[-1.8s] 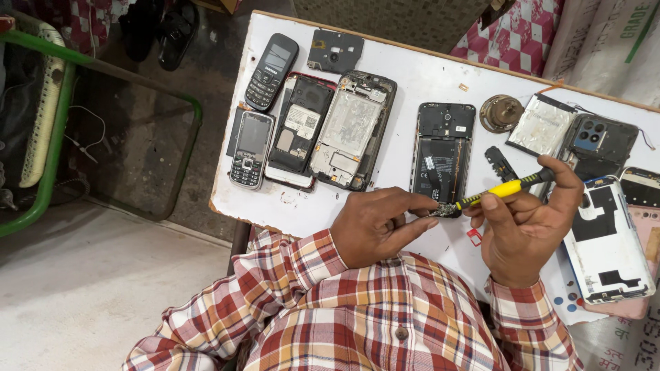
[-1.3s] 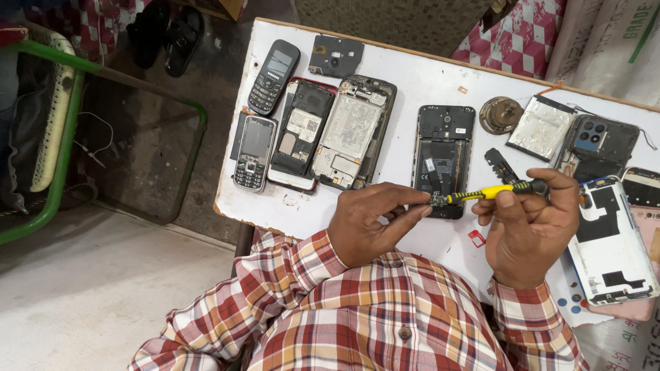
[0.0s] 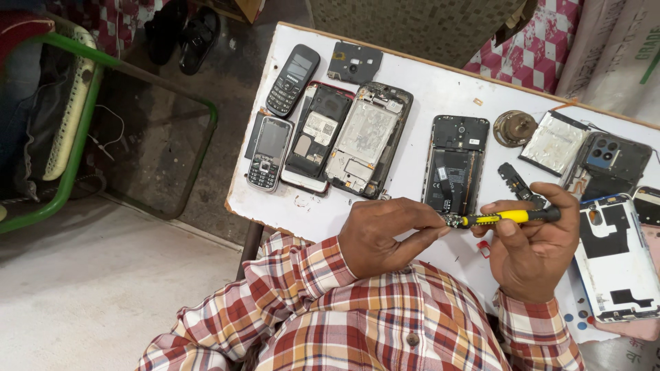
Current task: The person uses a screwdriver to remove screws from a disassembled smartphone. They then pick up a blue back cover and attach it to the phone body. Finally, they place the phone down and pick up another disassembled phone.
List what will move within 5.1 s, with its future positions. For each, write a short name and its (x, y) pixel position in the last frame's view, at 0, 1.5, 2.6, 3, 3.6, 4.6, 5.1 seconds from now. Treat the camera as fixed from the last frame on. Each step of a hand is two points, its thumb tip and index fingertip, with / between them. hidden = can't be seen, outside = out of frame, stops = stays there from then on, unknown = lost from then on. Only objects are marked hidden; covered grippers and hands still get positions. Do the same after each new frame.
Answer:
yellow and black screwdriver: (511, 216) (551, 205) (530, 209) (519, 212) (510, 213) (511, 224) (508, 226)
left hand: (441, 234)/(440, 226) (433, 213)/(441, 209) (396, 230)/(398, 224) (421, 246)/(426, 238) (423, 250)/(423, 244) (420, 248)/(411, 241) (421, 249)/(407, 242)
right hand: (507, 221)/(534, 197) (548, 209)/(588, 190) (527, 215)/(548, 212) (511, 218)/(538, 215) (499, 221)/(531, 212) (493, 226)/(559, 214) (492, 230)/(556, 213)

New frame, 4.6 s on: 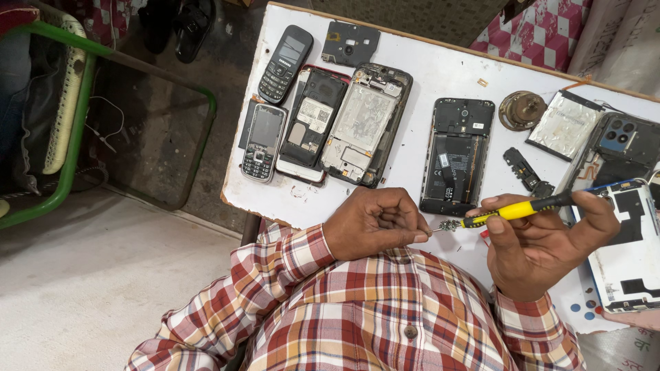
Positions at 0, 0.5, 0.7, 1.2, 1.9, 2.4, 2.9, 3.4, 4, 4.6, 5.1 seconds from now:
yellow and black screwdriver: (515, 211) (512, 213) (522, 213) (518, 225) (509, 230) (502, 212) (482, 214) (508, 207) (506, 206) (516, 208) (498, 214)
left hand: (418, 237)/(410, 230) (420, 238)/(406, 231) (417, 238)/(403, 233) (417, 239)/(400, 233) (418, 239)/(403, 233) (417, 226)/(411, 207) (418, 214)/(412, 209) (416, 222)/(411, 208) (420, 223)/(421, 214) (415, 222)/(417, 200) (418, 214)/(427, 192)
right hand: (496, 214)/(566, 200) (494, 218)/(563, 199) (502, 215)/(575, 201) (499, 224)/(568, 210) (492, 228)/(566, 214) (485, 209)/(550, 208) (467, 211)/(525, 210) (495, 206)/(555, 201) (492, 209)/(550, 193) (500, 210)/(566, 204) (482, 211)/(544, 211)

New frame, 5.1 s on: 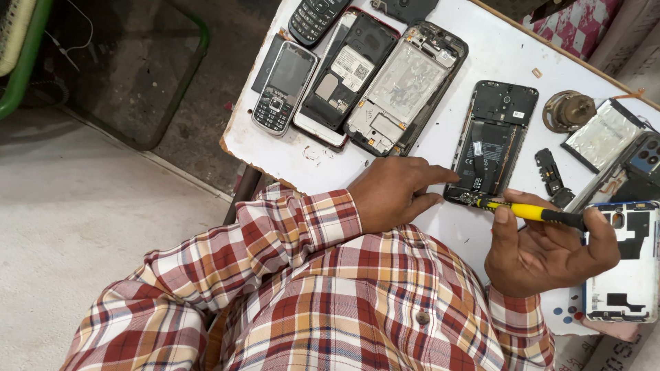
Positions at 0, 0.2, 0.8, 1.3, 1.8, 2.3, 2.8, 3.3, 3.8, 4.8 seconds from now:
yellow and black screwdriver: (527, 211) (522, 215) (518, 206) (509, 207) (498, 206) (497, 207) (502, 198) (505, 201) (508, 195) (550, 211)
right hand: (508, 207)/(580, 215) (504, 207)/(581, 215) (498, 200)/(578, 207) (491, 196)/(565, 207) (478, 199)/(544, 204) (468, 202)/(541, 202) (466, 207)/(544, 190) (466, 201)/(542, 187) (470, 204)/(545, 180) (522, 202)/(611, 209)

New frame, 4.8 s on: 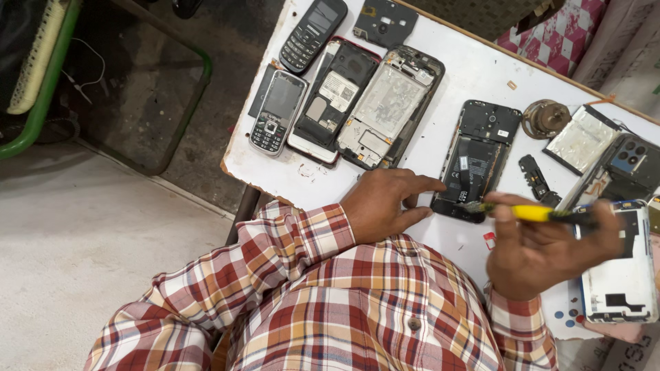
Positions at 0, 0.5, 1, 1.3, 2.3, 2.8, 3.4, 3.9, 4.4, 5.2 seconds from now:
yellow and black screwdriver: (531, 213) (592, 201) (593, 204) (626, 210) (626, 211) (594, 197) (520, 211) (492, 209) (487, 207) (473, 211)
left hand: (429, 215)/(441, 187) (436, 220)/(446, 196) (431, 207)/(443, 193) (435, 224)/(432, 215) (263, 88)/(255, 69) (273, 100)/(265, 83) (262, 107)/(239, 79) (278, 114)/(250, 82) stops
right hand: (506, 206)/(585, 209) (566, 207)/outside (566, 204)/outside (603, 210)/outside (603, 222)/outside (572, 209)/(656, 199) (503, 208)/(576, 212) (478, 190)/(555, 187) (473, 187)/(553, 184) (451, 205)/(513, 209)

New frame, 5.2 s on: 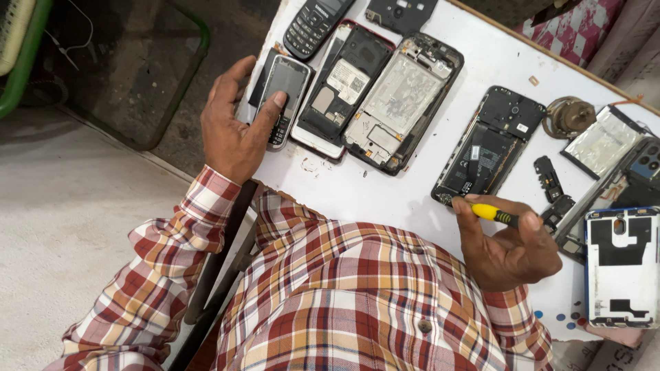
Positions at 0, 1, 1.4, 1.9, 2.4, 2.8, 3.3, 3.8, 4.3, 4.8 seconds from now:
yellow and black screwdriver: (485, 211) (526, 222) (597, 205) (593, 208) (521, 241) (522, 241) (536, 237) (554, 226) (550, 228) (546, 228)
left hand: (282, 97)/(252, 61) (443, 140)/(425, 150) (427, 181)/(423, 178) (380, 208)/(389, 194) (428, 190)/(438, 181) (429, 193)/(438, 182) (427, 190)/(439, 183) (439, 208)/(449, 198) stops
right hand: (460, 203)/(531, 214) (501, 207)/(594, 224) (565, 206)/outside (554, 207)/outside (485, 220)/(573, 237) (489, 220)/(570, 238) (502, 219)/(590, 237) (520, 214)/(608, 213) (517, 216)/(602, 217) (511, 213)/(601, 215)

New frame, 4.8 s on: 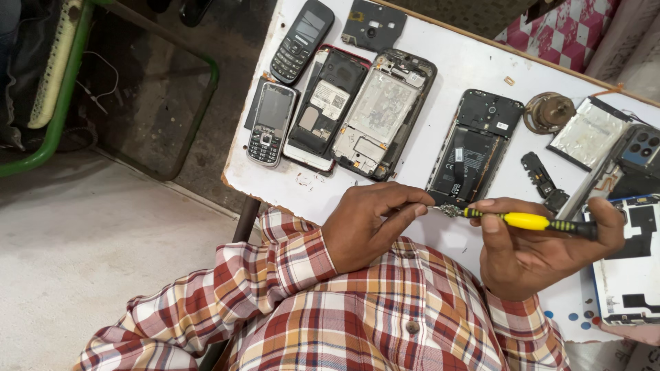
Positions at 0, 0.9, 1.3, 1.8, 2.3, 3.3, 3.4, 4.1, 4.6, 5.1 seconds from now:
yellow and black screwdriver: (526, 221) (531, 219) (530, 222) (533, 222) (495, 208) (508, 187) (510, 186) (489, 198) (473, 199) (470, 194)
left hand: (421, 211)/(428, 201) (421, 216)/(426, 207) (421, 217)/(427, 209) (415, 223)/(420, 199) (339, 213)/(337, 202) (338, 209)/(335, 193) stops
right hand: (493, 209)/(575, 204) (501, 209)/(589, 202) (498, 210)/(585, 204) (499, 214)/(601, 209) (471, 204)/(556, 189) (488, 194)/(570, 179) (488, 192)/(570, 175) (469, 189)/(549, 176) (452, 200)/(511, 185) (446, 197)/(506, 175)

